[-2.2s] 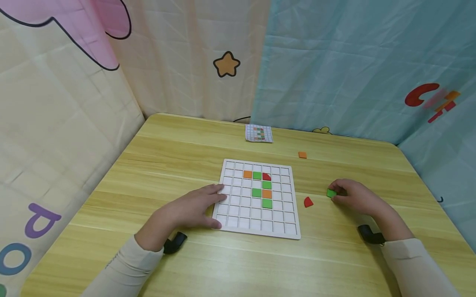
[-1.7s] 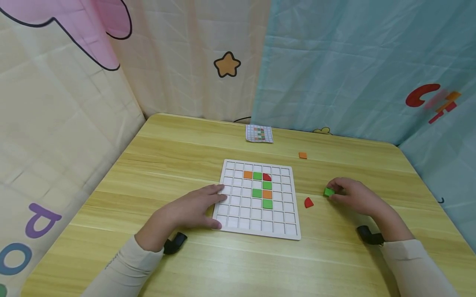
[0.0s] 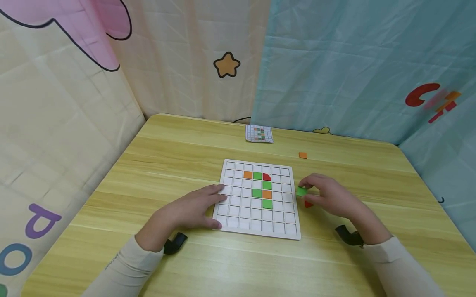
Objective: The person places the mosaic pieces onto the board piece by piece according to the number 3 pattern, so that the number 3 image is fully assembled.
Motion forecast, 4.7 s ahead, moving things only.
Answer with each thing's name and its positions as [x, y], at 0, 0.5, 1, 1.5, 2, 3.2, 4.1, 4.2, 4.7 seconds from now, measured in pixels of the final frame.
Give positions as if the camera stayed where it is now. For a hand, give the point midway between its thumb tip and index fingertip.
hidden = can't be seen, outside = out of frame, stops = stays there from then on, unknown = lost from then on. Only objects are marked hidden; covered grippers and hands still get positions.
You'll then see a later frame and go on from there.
green square tile: [301, 191] [290, 193] [281, 197] [274, 201] [267, 204] [258, 212] stops
right hand: [300, 194] [289, 196] [279, 199] [271, 204] [264, 209] [254, 216] [253, 217] [253, 217] [256, 214]

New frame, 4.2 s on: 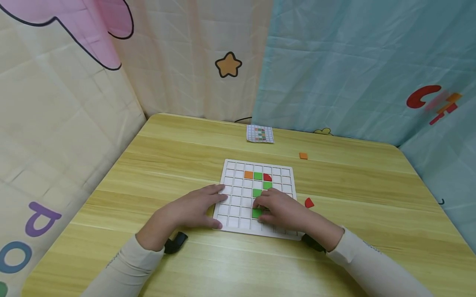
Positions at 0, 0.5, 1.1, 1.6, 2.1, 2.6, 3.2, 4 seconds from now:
right hand: [253, 217] [256, 214] [283, 201] [308, 197] [312, 201] [309, 204] stops

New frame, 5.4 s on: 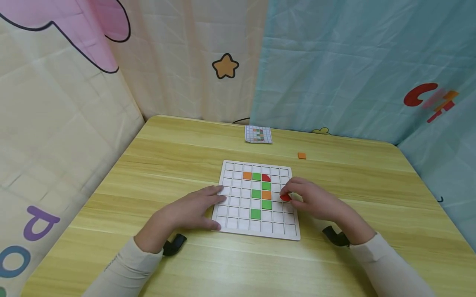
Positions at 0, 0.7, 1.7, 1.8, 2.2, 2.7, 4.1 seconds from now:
red quarter-circle tile: [286, 197] [277, 201] [271, 210] [271, 210] [268, 213] stops
right hand: [283, 201] [273, 206] [269, 214] [268, 215] [266, 217] stops

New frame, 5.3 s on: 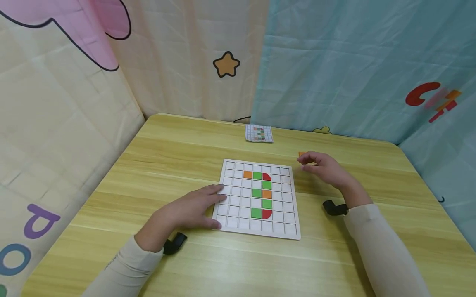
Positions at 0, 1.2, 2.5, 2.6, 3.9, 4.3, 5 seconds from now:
orange square tile: [302, 154] [302, 154] [301, 155] [300, 155] [296, 157] [286, 163] [266, 177]
right hand: [300, 165] [302, 152] [300, 155] [300, 155] [294, 157] [285, 163] [263, 180]

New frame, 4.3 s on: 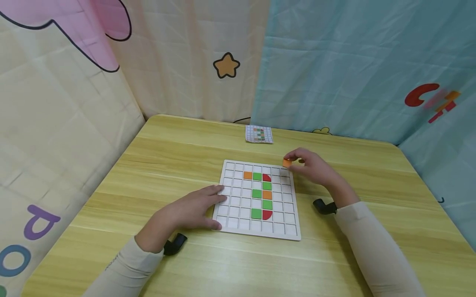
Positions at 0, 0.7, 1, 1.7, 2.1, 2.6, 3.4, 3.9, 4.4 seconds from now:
orange square tile: [286, 163] [266, 178] [259, 187] [249, 205] [248, 210] [247, 212] [246, 212] [245, 213] hidden
right hand: [285, 164] [263, 180] [256, 189] [245, 208] [244, 213] stops

